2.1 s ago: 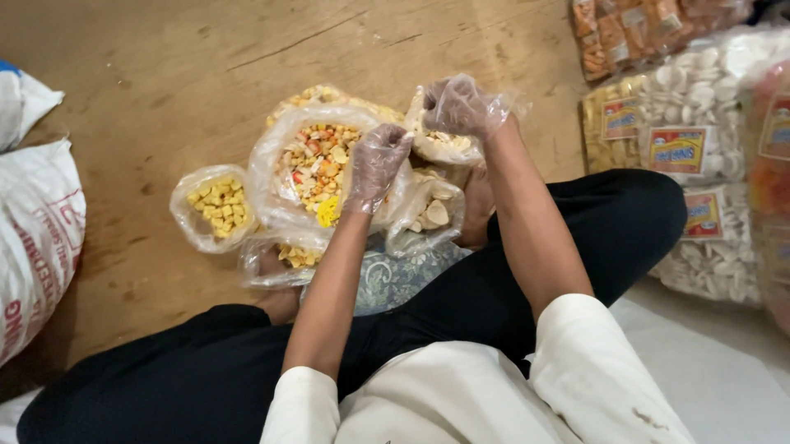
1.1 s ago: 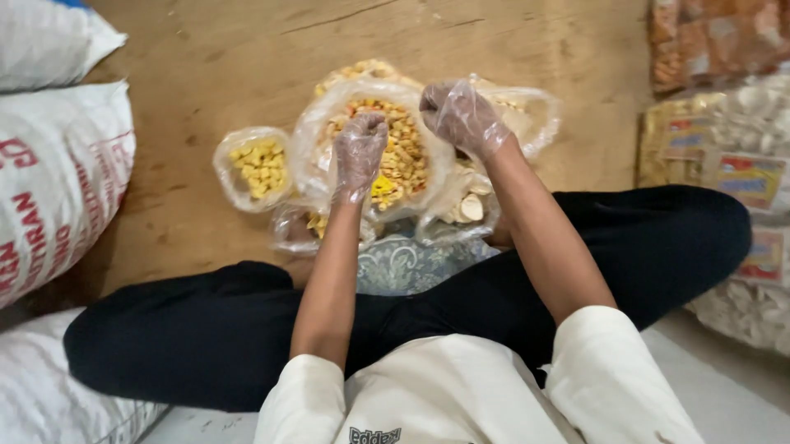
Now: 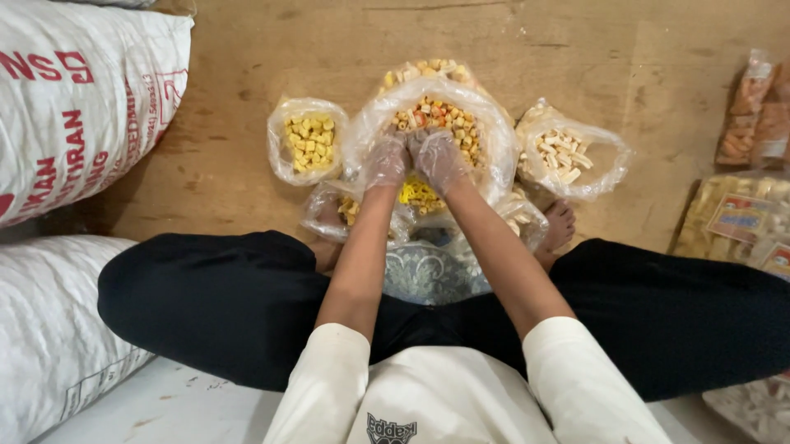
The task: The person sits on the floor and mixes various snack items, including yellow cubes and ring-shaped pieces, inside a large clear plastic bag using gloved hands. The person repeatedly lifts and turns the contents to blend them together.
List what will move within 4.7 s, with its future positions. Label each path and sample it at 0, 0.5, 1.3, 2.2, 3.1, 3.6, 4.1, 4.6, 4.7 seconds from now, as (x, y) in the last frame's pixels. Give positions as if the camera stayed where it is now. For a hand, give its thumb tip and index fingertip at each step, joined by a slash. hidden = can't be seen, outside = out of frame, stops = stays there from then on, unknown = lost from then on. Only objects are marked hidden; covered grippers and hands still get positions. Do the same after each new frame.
left hand: (403, 146)/(405, 144) (402, 153)/(402, 156) (420, 143)/(413, 142) (525, 152)/(531, 141) (426, 122)/(428, 113) (395, 138)/(404, 132) (397, 149)/(401, 148) (396, 153)/(397, 156) (392, 152)/(393, 151)
right hand: (417, 155)/(405, 139) (417, 145)/(413, 137) (415, 142)/(425, 137) (564, 145)/(571, 144) (473, 121)/(479, 118) (417, 141)/(418, 136) (414, 142)/(415, 145) (422, 142)/(426, 143) (422, 148)/(431, 142)

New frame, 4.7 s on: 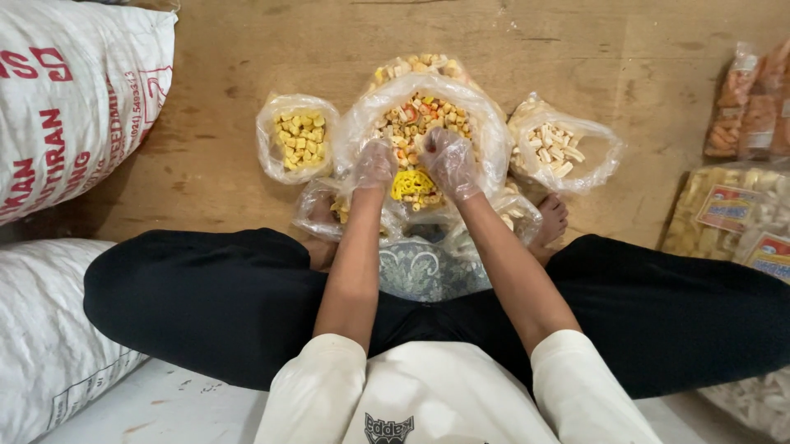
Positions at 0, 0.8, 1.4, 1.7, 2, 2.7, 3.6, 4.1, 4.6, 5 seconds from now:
bright yellow lattice cracker: (411, 185) (411, 185) (411, 185) (411, 185) (411, 185) (411, 185) (411, 185) (416, 123) (403, 95) (403, 95)
bunch of pale snack sticks: hidden (417, 142) (463, 128) (504, 134) hidden hidden hidden hidden hidden hidden
left hand: (388, 160)/(390, 159) (409, 145)/(408, 142) (469, 134)/(461, 122) (511, 142)/(504, 126) (524, 144)/(525, 138) (488, 145)/(491, 133) (414, 175)/(412, 170) (403, 150)/(406, 147) (408, 159)/(411, 158) (410, 165)/(413, 162)
right hand: (420, 158)/(428, 152) (415, 150)/(416, 145) (494, 136)/(499, 128) (564, 128)/(575, 120) (617, 143)/(629, 132) (570, 139)/(572, 141) (452, 159)/(454, 161) (458, 162)/(455, 160) (449, 157)/(437, 134) (447, 138)/(436, 121)

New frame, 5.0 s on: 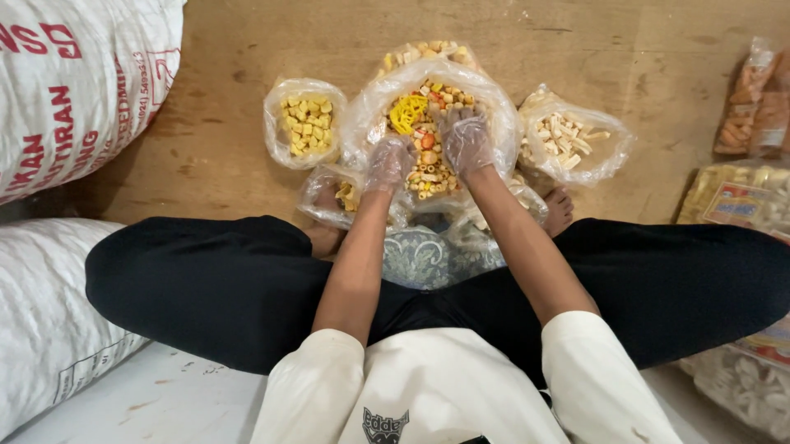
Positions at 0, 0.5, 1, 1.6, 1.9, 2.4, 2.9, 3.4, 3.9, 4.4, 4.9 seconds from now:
left hand: (412, 161)/(415, 158) (404, 152)/(405, 151) (363, 149)/(363, 154) (363, 150)/(356, 157) (366, 151)/(359, 153) (388, 154)/(383, 156) (381, 163)/(381, 169) (387, 168)/(379, 169) (388, 167)/(395, 173) (396, 170)/(401, 161) (418, 167)/(407, 151)
right hand: (450, 135)/(440, 117) (443, 130)/(438, 136) (388, 159)/(390, 153) (385, 181)/(384, 171) (389, 174)/(390, 166) (413, 160)/(410, 155) (440, 144)/(439, 139) (438, 152)/(441, 149) (434, 152)/(441, 153) (429, 151)/(427, 147) (411, 160)/(410, 149)

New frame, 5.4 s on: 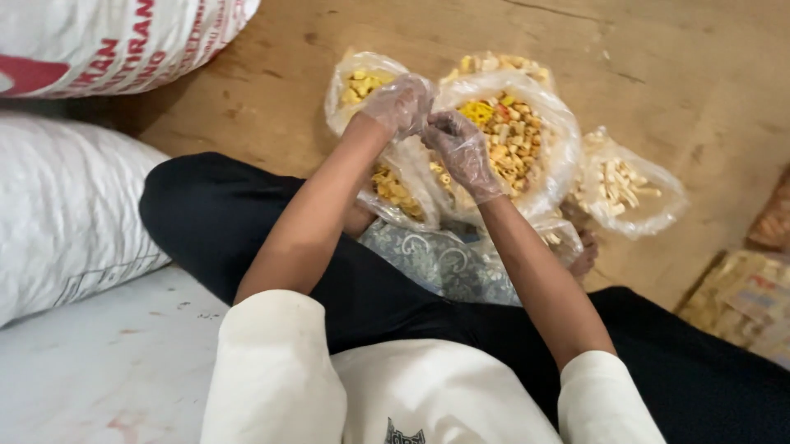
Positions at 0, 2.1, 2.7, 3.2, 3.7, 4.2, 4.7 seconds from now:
left hand: (416, 118)/(414, 120) (428, 163)/(422, 163) (449, 146)/(451, 136) (449, 145)/(452, 144) (472, 141)/(465, 139) (514, 146)/(513, 142) (585, 171)/(588, 166)
right hand: (426, 128)/(424, 124) (475, 179)/(478, 171) (452, 186)/(458, 182) (462, 175)/(468, 178) (480, 167)/(485, 165) (528, 160)/(530, 153) (598, 173)/(600, 172)

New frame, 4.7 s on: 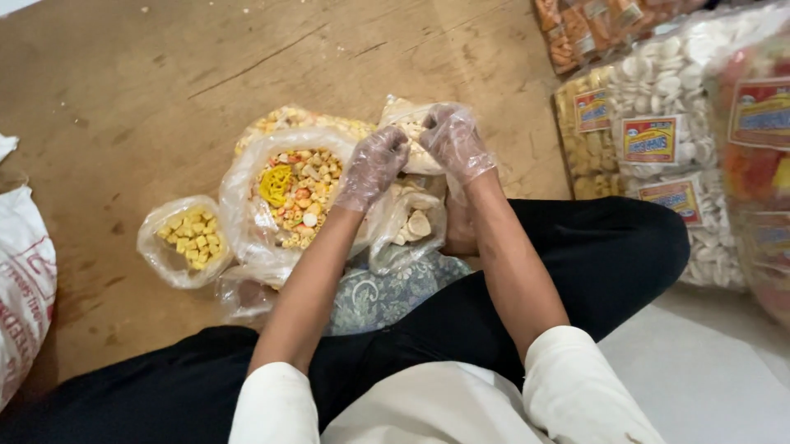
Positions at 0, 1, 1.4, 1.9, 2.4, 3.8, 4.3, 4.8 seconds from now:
left hand: (409, 147)/(408, 140) (346, 174)/(349, 170) (325, 190)/(325, 188) (344, 197)/(342, 201) (345, 202)/(346, 204) (307, 192)/(310, 195) (324, 184)/(324, 185) (353, 169)/(348, 168)
right hand: (425, 134)/(426, 131) (389, 147)/(385, 142) (376, 150)/(381, 150) (381, 171)/(385, 183) (386, 189)/(389, 194) (377, 195)/(379, 194) (372, 193)/(375, 191) (378, 174)/(378, 175)

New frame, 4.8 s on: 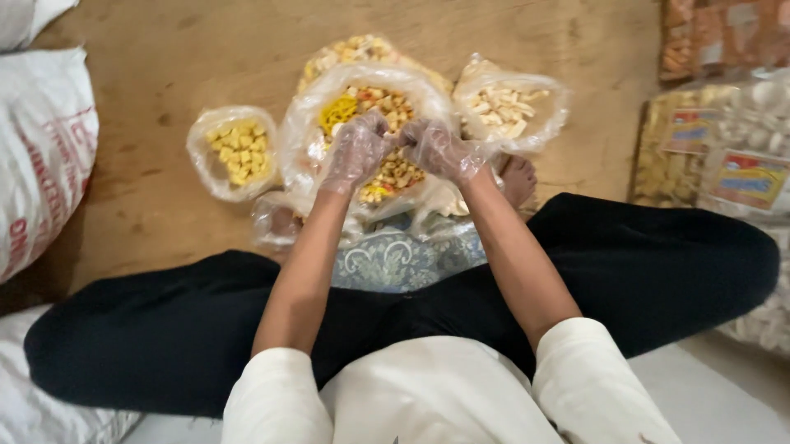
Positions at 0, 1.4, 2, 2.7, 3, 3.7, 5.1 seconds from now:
left hand: (391, 137)/(386, 133) (424, 138)/(431, 136) (328, 122)/(334, 118) (324, 150)/(329, 158) (337, 160)/(341, 167) (349, 160)/(350, 161) (411, 177)/(401, 171)
right hand: (415, 149)/(414, 149) (475, 115)/(472, 126) (368, 145)/(363, 140) (342, 139)/(338, 140) (356, 133)/(353, 132) (358, 134)/(357, 139) (463, 133)/(468, 134)

